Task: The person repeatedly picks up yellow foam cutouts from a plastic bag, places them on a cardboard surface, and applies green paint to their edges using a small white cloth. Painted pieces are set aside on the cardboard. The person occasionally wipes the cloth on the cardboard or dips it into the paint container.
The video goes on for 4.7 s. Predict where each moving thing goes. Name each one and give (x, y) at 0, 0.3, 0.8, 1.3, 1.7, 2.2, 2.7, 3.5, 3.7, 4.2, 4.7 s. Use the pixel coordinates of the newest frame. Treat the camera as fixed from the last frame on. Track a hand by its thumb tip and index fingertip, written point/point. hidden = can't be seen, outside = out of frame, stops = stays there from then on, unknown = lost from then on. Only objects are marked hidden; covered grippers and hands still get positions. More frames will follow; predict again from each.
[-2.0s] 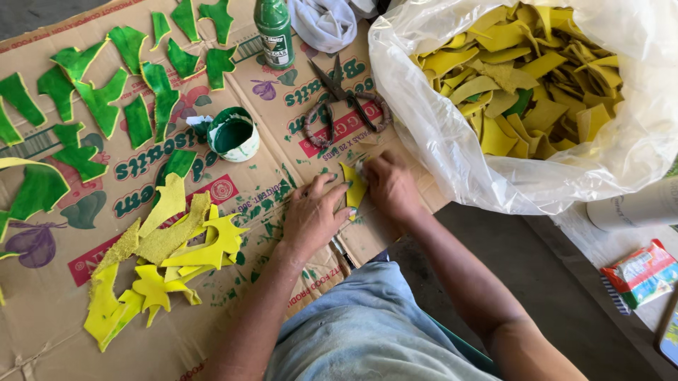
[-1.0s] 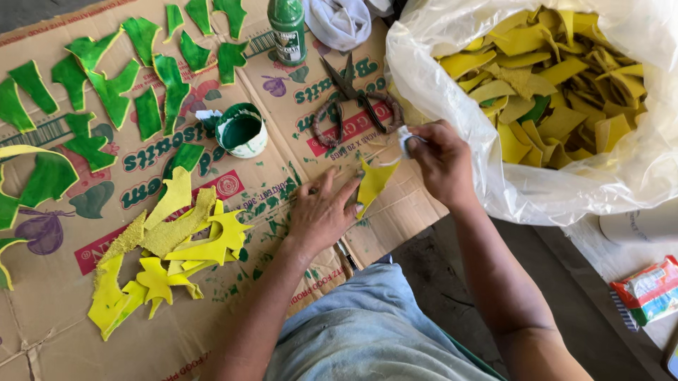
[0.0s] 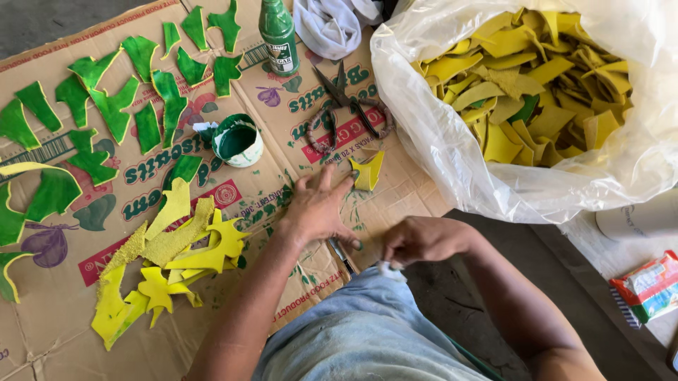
small white cloth: (390, 270) (414, 244) (417, 202) (435, 139) (445, 104) (457, 57) (437, 103) (399, 189) (356, 187) (369, 201) (342, 181)
three-pointed yellow foam cutout: (368, 171) (365, 175) (353, 195) (158, 258) stops
curved yellow foam cutout: hidden hidden hidden hidden hidden hidden hidden (361, 193) (354, 199) (360, 212) (363, 212)
left hand: (359, 248)/(351, 173) (367, 203)/(364, 179) (345, 196)/(342, 184) (158, 287)/(144, 255) (161, 275)/(127, 247) (182, 265)/(153, 243) (259, 240)/(253, 226) (349, 200)/(341, 179) (348, 203)/(343, 179) (349, 202)/(336, 172) (348, 189)/(343, 185)
right hand: (395, 264)/(390, 264) (419, 240)/(412, 241) (426, 199)/(414, 196) (465, 77)/(466, 49) (455, 71)/(458, 68) (446, 71)/(449, 58) (566, 6)/(566, 15) (393, 197)/(392, 181) (365, 199)/(365, 186) (365, 195)/(360, 182) (361, 191)/(355, 182)

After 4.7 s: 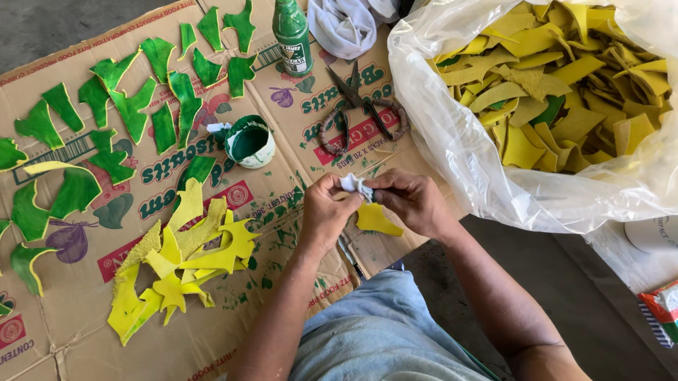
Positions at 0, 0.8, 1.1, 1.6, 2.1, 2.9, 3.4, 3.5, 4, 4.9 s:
small white cloth: (357, 186) (353, 187) (351, 186) (362, 189) (358, 184) (360, 187) (355, 192) (362, 191) (363, 199) hidden
left hand: (363, 195)/(358, 190) (353, 187)/(346, 183) (348, 187)/(345, 182) (357, 190)/(356, 186) (354, 189)/(347, 185) (353, 197)/(347, 184) (349, 190)/(351, 186) (357, 194)/(357, 186) (365, 196)/(345, 170) (369, 253)/(370, 236)
right hand: (376, 198)/(370, 188) (376, 204)/(374, 195) (364, 203)/(367, 194) (366, 203)/(379, 198) (370, 209)/(372, 193) (378, 204)/(367, 174) (372, 212)/(363, 197) (372, 208)/(372, 195) (375, 209)/(369, 192) (361, 212)/(352, 200)

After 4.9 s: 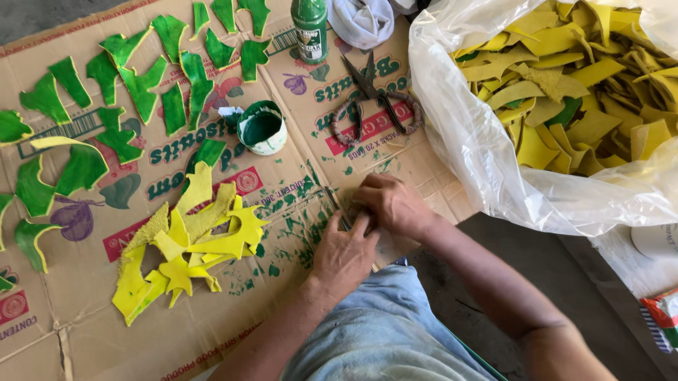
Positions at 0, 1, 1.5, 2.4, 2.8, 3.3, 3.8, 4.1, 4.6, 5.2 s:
small white cloth: hidden hidden hidden hidden (414, 198) (408, 185) (402, 173) (375, 178) (368, 171) hidden
curved yellow foam cutout: hidden (378, 198) (375, 193) (375, 185) (381, 189) (377, 201) (374, 191) (367, 186) (369, 189) (374, 190)
left hand: (374, 245)/(375, 228) (361, 211)/(361, 179) (355, 206)/(360, 179) (359, 194)/(359, 174) (374, 205)/(373, 189) (381, 237)/(377, 210) (377, 239)/(375, 206) (373, 239)/(373, 209) (375, 239)/(373, 209) (347, 189)/(351, 183)
right hand: (366, 204)/(358, 191) (380, 200)/(373, 190) (394, 224)/(383, 222) (392, 213)/(381, 208) (417, 208)/(408, 198) (371, 194)/(365, 181) (404, 179)/(393, 171) (379, 187)/(372, 177) (367, 185)/(365, 178) (375, 193)/(370, 188)

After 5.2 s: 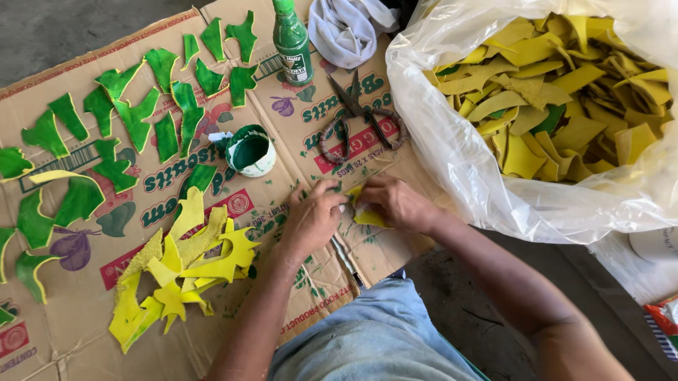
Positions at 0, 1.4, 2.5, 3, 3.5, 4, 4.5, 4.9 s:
small white cloth: hidden (381, 179) hidden (394, 168) (415, 250) (401, 266) (501, 111) (505, 55)
curved yellow foam cutout: (367, 208) (363, 205) (363, 211) (365, 208) (368, 210) (369, 211) (321, 190) (162, 266)
left hand: (340, 209)/(344, 203) (355, 224)/(339, 182) (355, 225)/(332, 179) (355, 225)/(346, 187) (352, 209)/(347, 187) (360, 211)/(356, 195) (306, 219)/(296, 211) (148, 280)/(95, 276)
right hand: (367, 212)/(362, 207) (382, 182)/(371, 171) (367, 200)/(360, 191) (386, 176)/(381, 169) (420, 243)/(413, 246) (404, 259)/(397, 258) (501, 128)/(499, 121) (505, 62)/(500, 60)

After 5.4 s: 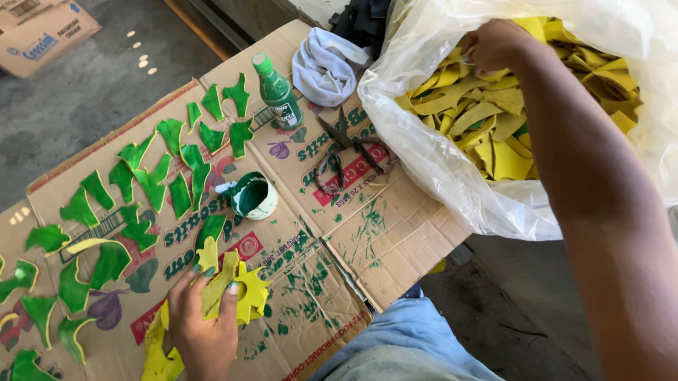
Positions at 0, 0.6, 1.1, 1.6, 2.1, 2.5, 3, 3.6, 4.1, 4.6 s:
small white cloth: hidden hidden (387, 246) hidden hidden hidden (372, 241) (383, 222) (392, 206) (385, 204)
left hand: (233, 290)/(205, 277) (230, 286)/(214, 276) (337, 268)/(330, 251) (370, 245)/(364, 230) (368, 250)/(356, 214) (352, 231)/(362, 217) (368, 252)/(360, 224) (368, 253)/(345, 213) (372, 256)/(356, 225) (375, 254)/(354, 224)
right hand: (474, 56)/(465, 55) (561, 103)/(549, 91) (392, 245)/(383, 241) (380, 232)/(376, 222) (377, 223)/(368, 214) (381, 224)/(375, 218) (387, 242)/(382, 231) (377, 236)/(372, 232) (395, 214)/(390, 207) (391, 214)/(385, 207)

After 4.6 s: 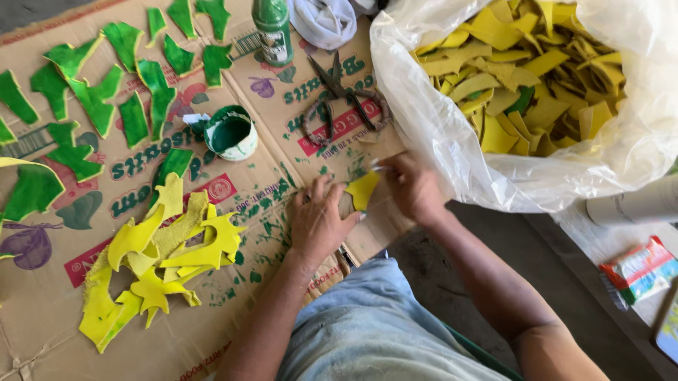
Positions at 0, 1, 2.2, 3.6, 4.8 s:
small white cloth: (378, 166) (372, 187) hidden (394, 143) (354, 89)
small triangular yellow foam cutout: (362, 189) (359, 192) (362, 191) (140, 286) hidden
left hand: (360, 217)/(342, 184) (358, 213)/(342, 175) (343, 202)/(343, 182) (130, 296)/(121, 287) (187, 116)/(184, 109)
right hand: (382, 178)/(377, 170) (381, 194)/(375, 188) (364, 267)/(360, 265) (404, 142)/(397, 135) (361, 96)/(357, 82)

